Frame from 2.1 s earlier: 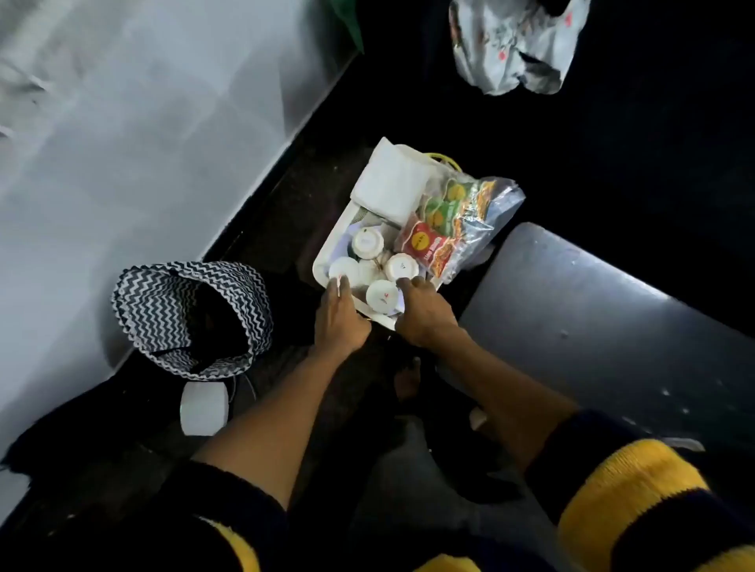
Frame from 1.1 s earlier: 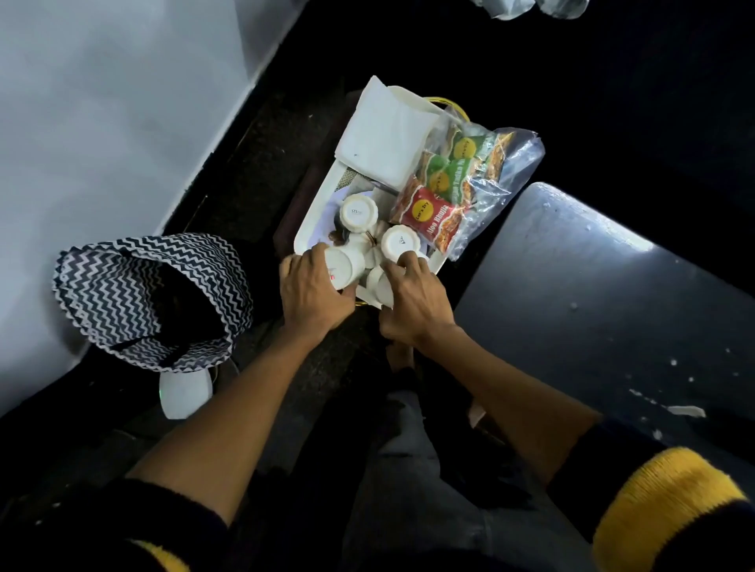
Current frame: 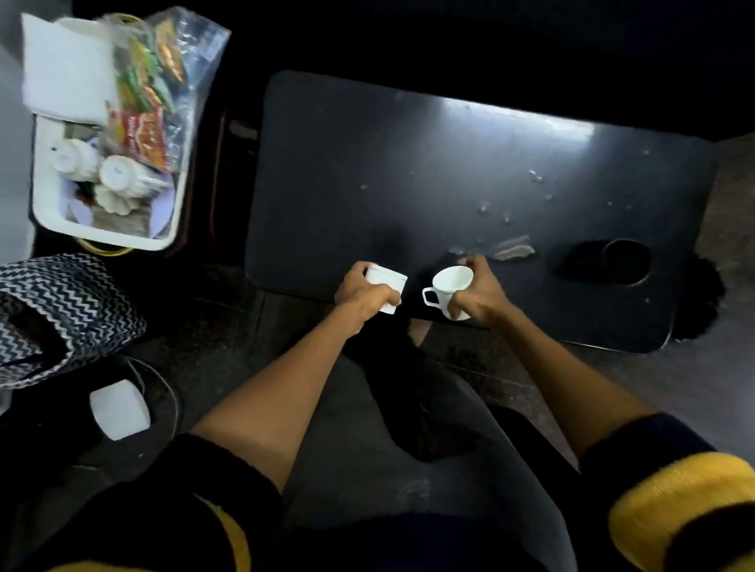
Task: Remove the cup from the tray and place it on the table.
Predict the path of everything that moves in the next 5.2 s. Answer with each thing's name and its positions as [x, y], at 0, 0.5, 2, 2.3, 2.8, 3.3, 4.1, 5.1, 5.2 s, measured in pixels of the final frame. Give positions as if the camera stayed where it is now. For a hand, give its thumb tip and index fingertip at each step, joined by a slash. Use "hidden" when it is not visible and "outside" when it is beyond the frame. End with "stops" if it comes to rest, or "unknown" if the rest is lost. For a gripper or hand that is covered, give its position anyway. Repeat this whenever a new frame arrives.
plain white cup: [385, 287] [394, 260] stops
plain white cup: [452, 290] [456, 269] [448, 278] stops
left hand: [398, 301]/[380, 270] [414, 271]/[380, 239] [397, 291]/[392, 247] [396, 292]/[392, 246] [388, 292]/[374, 241] [369, 271]/[378, 262] [358, 263]/[362, 241] [114, 210]/[66, 174] [101, 201]/[64, 162]
right hand: [453, 309]/[459, 270] [443, 293]/[468, 257] [446, 303]/[455, 259] [442, 302]/[458, 257] [451, 310]/[471, 262] [483, 291]/[478, 287] [454, 273]/[453, 253] [99, 210]/[95, 165] [99, 210]/[90, 160]

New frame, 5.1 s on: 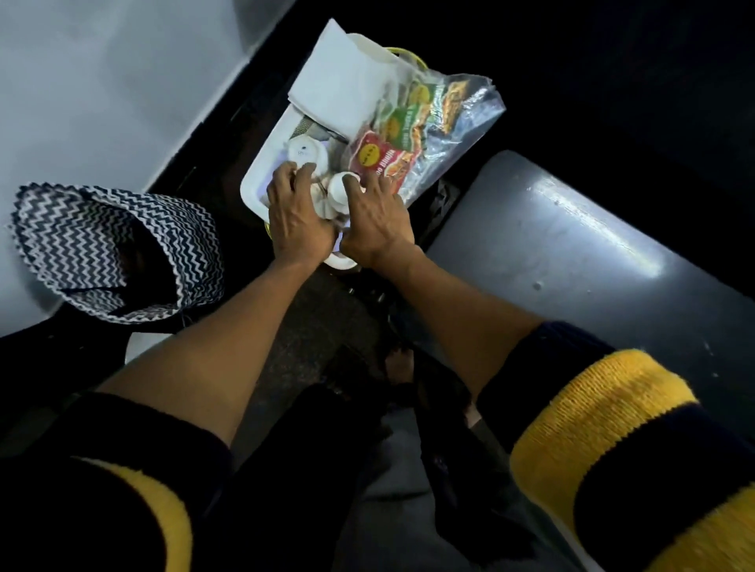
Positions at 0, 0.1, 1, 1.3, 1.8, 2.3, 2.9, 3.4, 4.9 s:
white cup with gold pattern: [307, 154] [307, 154] [294, 180] [350, 225] [509, 296] [562, 333] [565, 329] [559, 336] [587, 339]
white cup with gold pattern: [342, 191] [342, 191] [347, 210] [434, 245] [585, 329] [636, 372] [633, 371] [641, 375] [649, 379]
left hand: [337, 226]/[313, 177] [327, 212]/[312, 163] [316, 177]/[282, 179] [373, 231]/[349, 220] [536, 322]/[514, 273] [581, 360]/[558, 319] [574, 357]/[557, 316] [564, 360]/[560, 321] [578, 359]/[591, 318]
right hand: [337, 227]/[350, 184] [332, 225]/[343, 175] [335, 222]/[362, 178] [426, 264]/[429, 237] [580, 325]/[595, 310] [640, 362]/[648, 369] [653, 349]/[656, 365] [637, 402]/[655, 366] [626, 397]/[650, 364]

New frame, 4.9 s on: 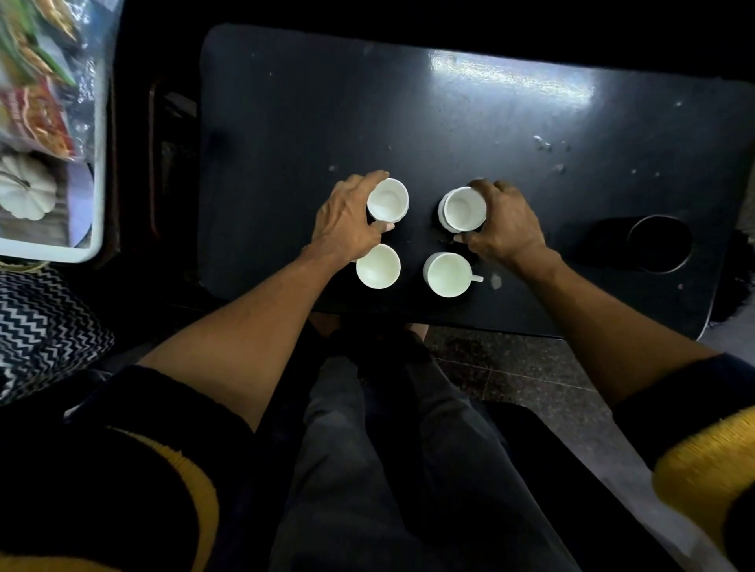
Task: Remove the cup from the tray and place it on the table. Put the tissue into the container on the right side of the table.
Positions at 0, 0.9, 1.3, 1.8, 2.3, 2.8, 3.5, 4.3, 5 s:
stack of white tissues: outside outside outside outside outside outside outside [106, 180] [672, 210]
clear zip plastic bag: [50, 73] [50, 73] [50, 73] [50, 73] [23, 29] [54, 35] [43, 42] stops
light green snack packet: [30, 54] [30, 54] [30, 54] [30, 54] outside [13, 45] outside stops
red snack packet: [35, 116] [35, 116] [35, 116] [35, 116] outside [21, 136] outside stops
left hand: [389, 227]/[382, 174] [342, 250]/[321, 181] [259, 229]/[233, 175] outside [3, 147]/[12, 132] outside outside [40, 169]/[10, 128] [638, 191]/[617, 193]
right hand: [457, 241]/[472, 192] [475, 230]/[481, 188] [318, 198]/[310, 153] [21, 154]/[8, 117] outside/[8, 107] outside outside [111, 143]/[116, 162] [678, 210]/[681, 191]

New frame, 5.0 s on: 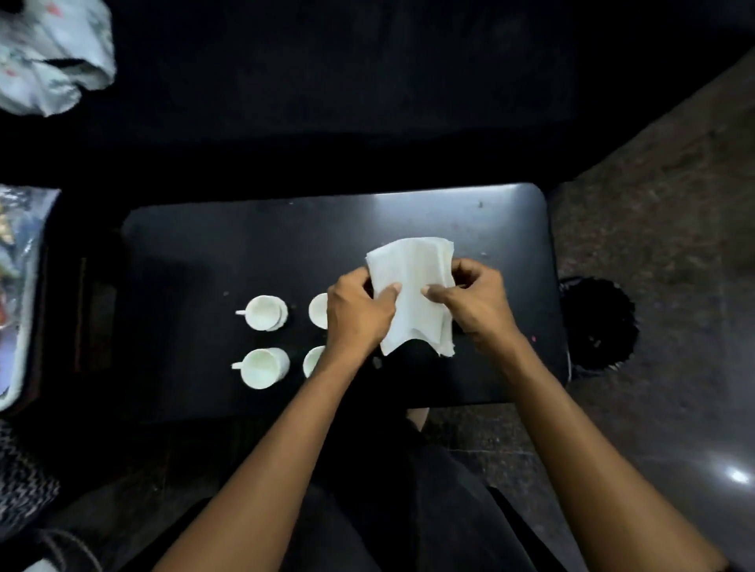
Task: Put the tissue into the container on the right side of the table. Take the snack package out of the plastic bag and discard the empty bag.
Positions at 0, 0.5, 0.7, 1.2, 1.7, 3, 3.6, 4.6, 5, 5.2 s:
stack of white tissues: [413, 294] [545, 295] [525, 301] [501, 300] [496, 302] [394, 313] stops
clear zip plastic bag: [19, 254] [19, 254] [19, 254] [19, 254] [19, 254] [19, 254] outside [84, 263] [140, 284] [123, 290]
dark green snack packet: outside outside outside outside outside outside outside [40, 259] [112, 274] hidden
light green snack packet: outside outside outside outside outside outside outside outside [80, 306] [63, 313]
red snack packet: outside outside outside outside outside outside outside outside [79, 345] hidden
left hand: [396, 283]/[388, 285] [502, 291]/[488, 301] [482, 305]/[480, 302] [466, 304]/[472, 291] [466, 318]/[468, 289] [158, 345]/[158, 314] outside [16, 349]/[13, 329] [116, 357]/[91, 325] [78, 341]/[62, 312]
right hand: [424, 291]/[431, 277] [547, 308]/[553, 304] [529, 316]/[536, 314] [499, 321]/[513, 309] [493, 319]/[511, 303] [136, 340]/[162, 321] outside/[20, 277] [28, 311]/[75, 306] [118, 323]/[129, 323] [94, 330]/[130, 309]

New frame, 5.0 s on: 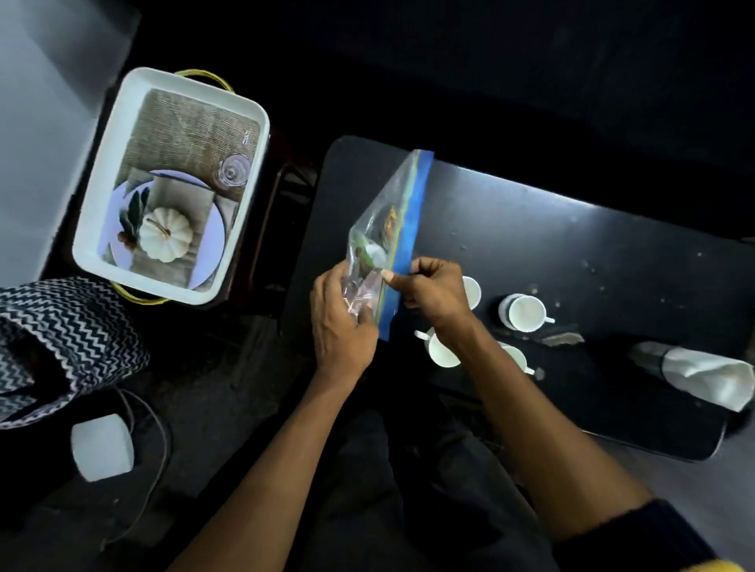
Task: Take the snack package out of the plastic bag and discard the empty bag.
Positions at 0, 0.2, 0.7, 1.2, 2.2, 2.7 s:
clear zip plastic bag: [389, 236] [391, 241] [386, 265] [359, 250] [341, 237] [346, 264]
dark green snack packet: [390, 224] hidden hidden hidden hidden [347, 238]
light green snack packet: [368, 251] [373, 260] hidden hidden hidden [345, 276]
red snack packet: [363, 292] hidden hidden hidden hidden [360, 308]
left hand: [366, 306]/[349, 266] [369, 290]/[363, 256] [365, 268]/[371, 280] [351, 264]/[350, 278] [331, 228]/[340, 261] [306, 242]/[309, 275]
right hand: [382, 276]/[401, 282] [378, 281]/[400, 266] [362, 297]/[387, 301] [372, 273]/[387, 288] [355, 237]/[375, 268] [368, 252]/[395, 257]

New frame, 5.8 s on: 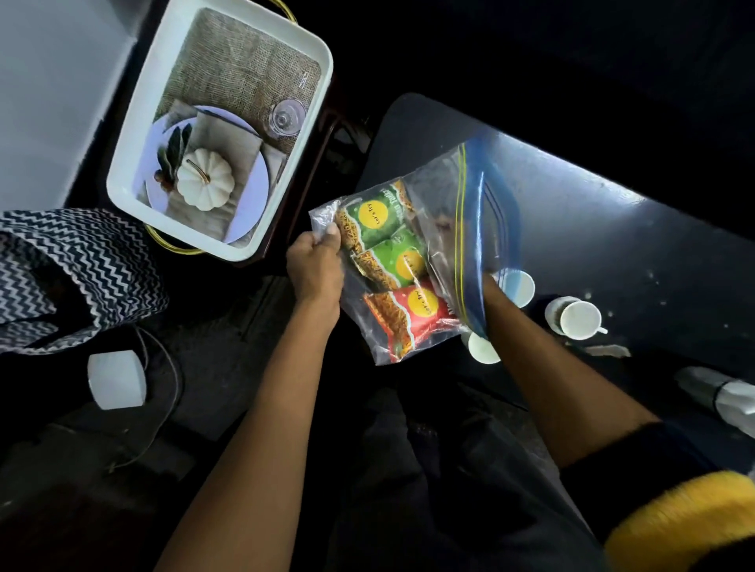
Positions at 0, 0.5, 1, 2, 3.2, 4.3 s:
clear zip plastic bag: [415, 250] [425, 259] [365, 237] [401, 244] [389, 182] [376, 317]
dark green snack packet: [375, 213] [391, 216] [406, 218] [462, 205] [495, 203] [495, 203]
light green snack packet: [392, 261] [409, 276] [367, 247] [428, 248] [445, 244] [446, 249]
red snack packet: [409, 315] [418, 327] [350, 295] [388, 290] [418, 264] [404, 277]
left hand: [331, 228]/[339, 239] [338, 221]/[344, 222] [276, 220]/[292, 225] [337, 202]/[352, 210] [349, 241]/[360, 211] [380, 313]/[384, 287]

